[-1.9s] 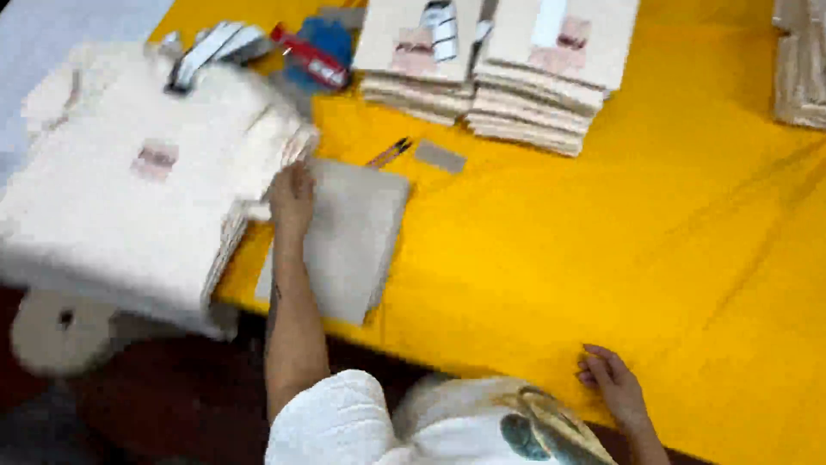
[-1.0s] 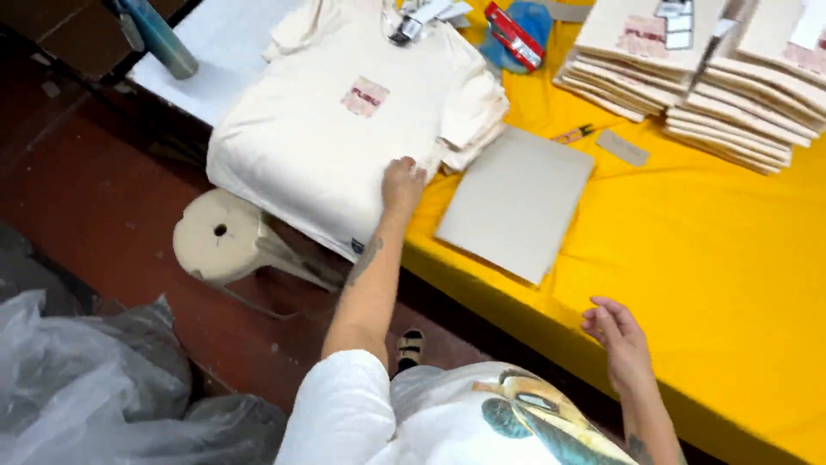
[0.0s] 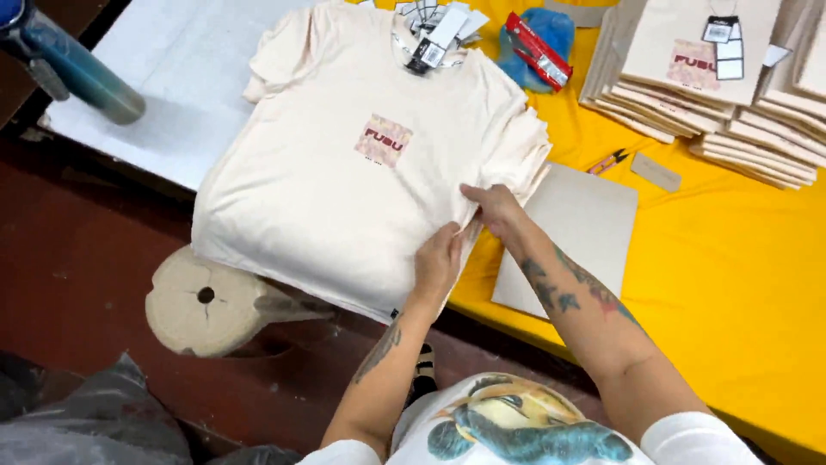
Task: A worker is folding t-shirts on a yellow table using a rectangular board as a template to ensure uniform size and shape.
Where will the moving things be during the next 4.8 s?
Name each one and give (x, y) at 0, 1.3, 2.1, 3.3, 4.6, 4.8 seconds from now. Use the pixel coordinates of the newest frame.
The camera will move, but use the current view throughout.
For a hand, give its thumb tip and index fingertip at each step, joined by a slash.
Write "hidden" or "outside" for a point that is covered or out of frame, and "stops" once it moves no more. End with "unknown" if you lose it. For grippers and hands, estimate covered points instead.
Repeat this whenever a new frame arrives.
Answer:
cream FUBU t-shirt: (365, 174) outside (782, 313) (778, 311) (814, 324) (824, 327)
left hand: (458, 234)/(456, 230) outside/(824, 451) (682, 307)/(700, 310) outside (797, 392)/(802, 401) (807, 390)/outside
right hand: (456, 179)/(470, 185) outside outside outside outside outside

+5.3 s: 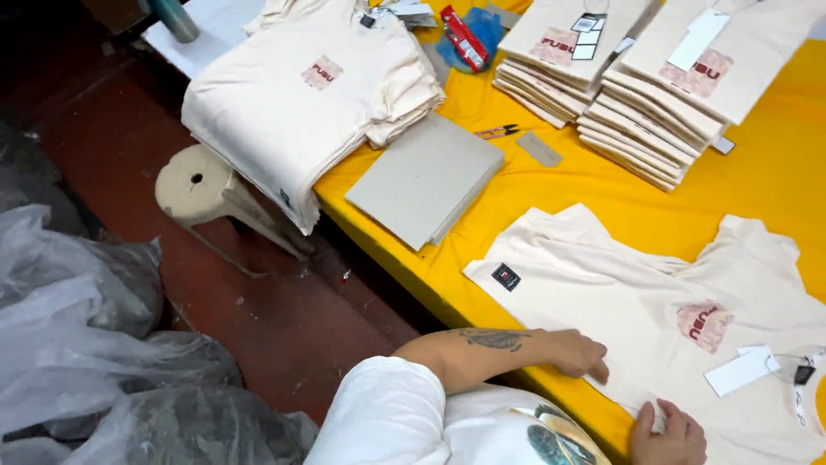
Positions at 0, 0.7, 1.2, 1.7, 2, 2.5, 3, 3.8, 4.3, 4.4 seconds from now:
left hand: (589, 368)/(600, 384) (599, 375)/(632, 399) (614, 385)/(626, 403) (615, 396)/(630, 410) (611, 394)/(616, 406) (614, 387)/(621, 391) (620, 383)/(632, 389) (614, 384)/(619, 396) (617, 386)/(632, 394) (617, 388)/(635, 398)
right hand: (653, 403)/(665, 400) (652, 402)/(663, 398) (653, 405)/(665, 402) (655, 407)/(666, 404) (660, 413)/(667, 407) (657, 420)/(655, 419) (647, 406)/(665, 402) stops

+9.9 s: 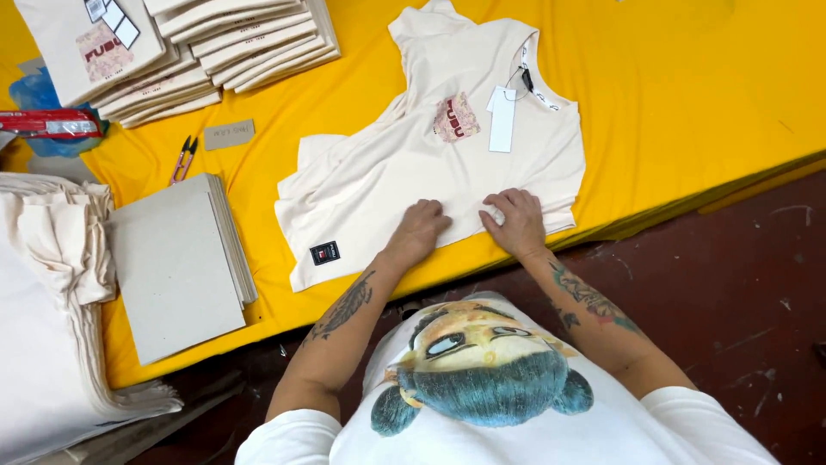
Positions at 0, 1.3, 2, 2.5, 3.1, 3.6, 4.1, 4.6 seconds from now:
left hand: (436, 221)/(451, 219) (410, 228)/(413, 212) (412, 229)/(413, 212) (409, 229)/(411, 210) (411, 225)/(412, 207) stops
right hand: (483, 212)/(487, 202) (489, 231)/(475, 225) (492, 230)/(466, 220) unknown

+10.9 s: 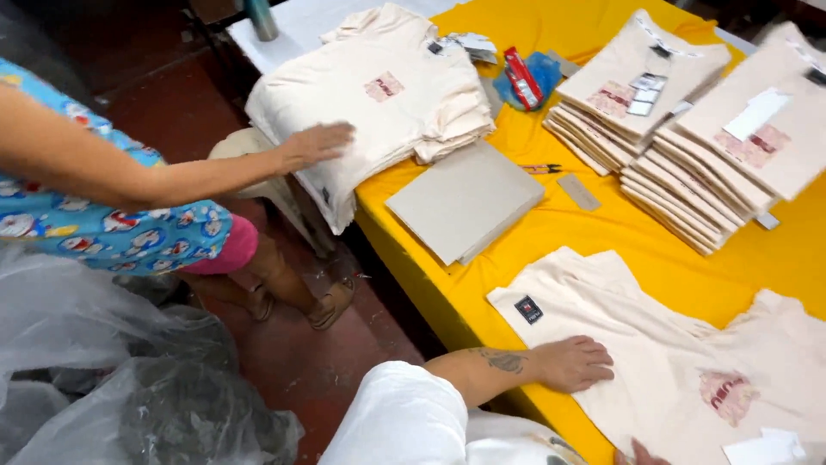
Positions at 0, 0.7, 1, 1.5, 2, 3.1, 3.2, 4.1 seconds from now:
left hand: (597, 383)/(615, 375) (605, 382)/(622, 373) (604, 382)/(624, 375) (622, 403)/(633, 408) (646, 437)/(652, 436) (663, 431)/(673, 443) (660, 436)/(672, 447) (576, 337)/(583, 327)

